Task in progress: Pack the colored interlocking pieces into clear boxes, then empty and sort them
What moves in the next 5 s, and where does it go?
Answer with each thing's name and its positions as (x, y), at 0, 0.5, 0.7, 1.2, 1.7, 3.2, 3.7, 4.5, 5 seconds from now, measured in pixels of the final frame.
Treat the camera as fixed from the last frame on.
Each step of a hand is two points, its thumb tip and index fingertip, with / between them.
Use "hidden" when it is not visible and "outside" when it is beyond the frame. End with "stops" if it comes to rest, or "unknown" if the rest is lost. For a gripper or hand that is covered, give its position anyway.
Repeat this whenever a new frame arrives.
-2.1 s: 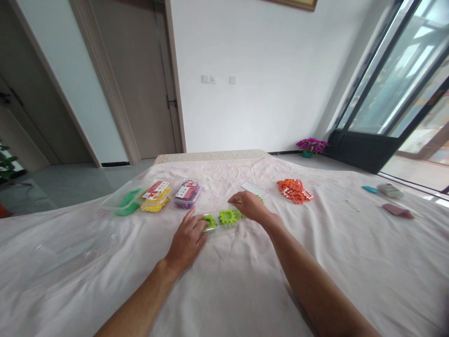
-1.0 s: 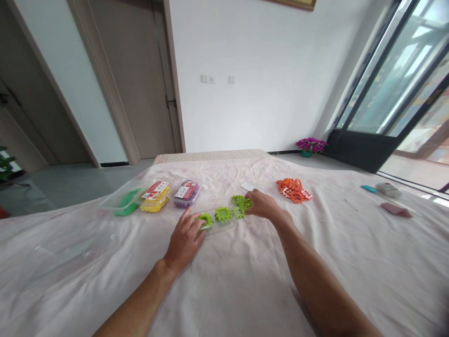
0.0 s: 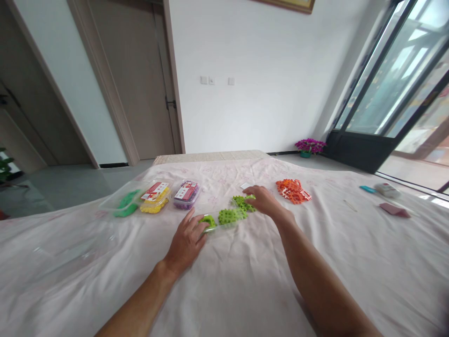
lime green interlocking piece: (243, 202) (245, 202) (244, 202) (230, 200) (206, 219) stops
lime green interlocking piece: hidden hidden hidden hidden hidden (236, 197) (238, 200) (239, 202) (217, 204)
left hand: (204, 233)/(210, 228) (202, 232)/(207, 226) (202, 232)/(207, 226) (201, 231)/(204, 210) (201, 231)/(204, 212) (202, 232)/(207, 227) (203, 231)/(207, 227) (202, 231)/(206, 227) (201, 231)/(203, 213)
right hand: (247, 201)/(243, 194) (249, 211)/(251, 199) (249, 210)/(251, 201) (226, 208)/(225, 191) (210, 219)/(206, 206) (236, 202)/(235, 190) (238, 201)/(233, 194) (241, 199)/(240, 199) (224, 200)/(219, 199)

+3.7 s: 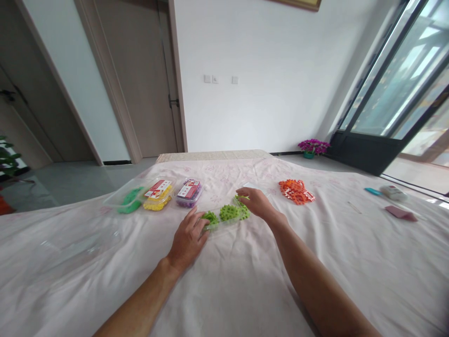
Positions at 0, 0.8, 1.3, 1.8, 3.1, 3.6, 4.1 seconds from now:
lime green interlocking piece: (241, 199) (242, 201) (220, 203) (210, 216) (210, 217) (210, 217) hidden
lime green interlocking piece: hidden hidden hidden hidden (249, 219) (230, 194) (216, 211)
left hand: (205, 230)/(210, 225) (204, 229)/(209, 225) (204, 229)/(206, 212) (204, 229)/(207, 213) (205, 230)/(209, 222) stops
right hand: (241, 200)/(236, 194) (244, 198)/(242, 199) (227, 199)/(222, 198) (214, 212)/(209, 210) (251, 220)/(249, 211) (235, 192)/(232, 192) (223, 202)/(217, 200)

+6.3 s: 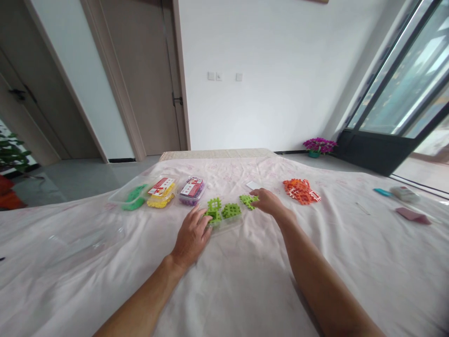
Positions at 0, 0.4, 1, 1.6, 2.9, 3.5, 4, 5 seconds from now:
lime green interlocking piece: (251, 200) (250, 202) (251, 201) (251, 202) (257, 203) (256, 203) (237, 202) (231, 211)
right hand: (254, 203)/(251, 194) (253, 208)/(251, 198) (251, 209)/(254, 198) (250, 210)/(253, 199) (266, 202)/(260, 198) (259, 210)/(258, 198) (234, 212)/(231, 195) (250, 210)/(253, 199)

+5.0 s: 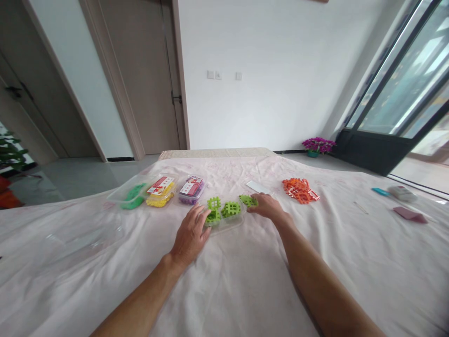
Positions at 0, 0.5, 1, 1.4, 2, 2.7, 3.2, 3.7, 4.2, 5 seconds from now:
lime green interlocking piece: (249, 200) (233, 196) (214, 214) stops
lime green interlocking piece: hidden hidden (246, 199) (246, 199) (249, 195) (226, 211) (228, 212) (226, 213) (225, 213) (232, 207)
right hand: (250, 209)/(252, 198) (230, 204)/(231, 189) (219, 206)/(217, 197) (251, 197)/(245, 190) (253, 191)/(250, 192) (229, 206)/(224, 211) (231, 206)/(228, 213) (228, 211)/(228, 217) (229, 213)/(225, 217) (257, 198)/(267, 187)

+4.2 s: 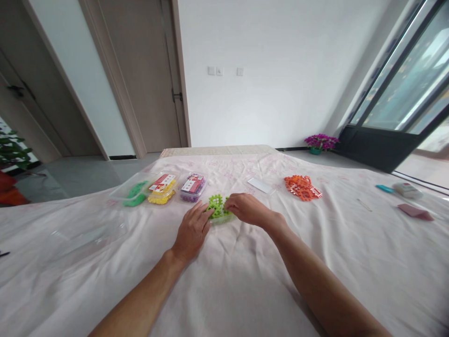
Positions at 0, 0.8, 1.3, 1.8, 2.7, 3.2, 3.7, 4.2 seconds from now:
clear lid with printed label: (260, 185) (260, 185) (260, 184) (257, 176) (228, 205) (230, 207) (230, 208) (231, 203)
left hand: (209, 221)/(214, 210) (209, 220)/(210, 207) (208, 220)/(212, 208) (209, 220)/(210, 206) (207, 212)/(204, 206) (210, 216)/(206, 208) (209, 216)/(206, 207) (211, 209)/(209, 208)
right hand: (231, 210)/(226, 214) (258, 195)/(269, 184) (265, 192)/(263, 194) (275, 172)/(268, 175) (239, 188)/(235, 193) (237, 188)/(237, 196) (237, 191)/(238, 198) (242, 191)/(243, 199)

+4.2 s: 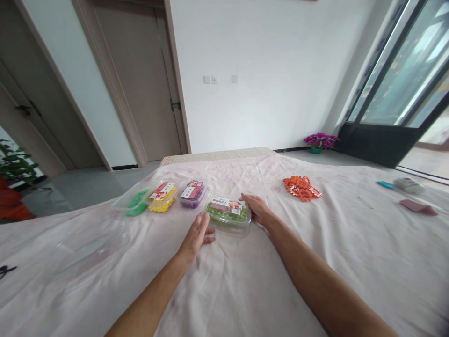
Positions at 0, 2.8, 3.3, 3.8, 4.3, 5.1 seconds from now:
clear plastic box: (228, 218) (194, 190) stops
clear lid with printed label: (228, 208) (194, 181) stops
empty clear plastic box: (91, 255) (236, 232) (225, 225) (221, 229) (226, 226) (228, 226)
clear lid with white label: (90, 249) (237, 222) (267, 214) (318, 190) (340, 177) (305, 178)
left hand: (209, 214)/(209, 214) (218, 209)/(213, 203) (214, 209)/(209, 205) (211, 214)/(206, 207) (213, 213)/(209, 207) (214, 213)/(211, 208)
right hand: (240, 196)/(241, 203) (251, 205)/(247, 204) (278, 211)/(275, 208) (321, 201)/(321, 197) (344, 183)/(346, 179) (305, 183)/(307, 184)

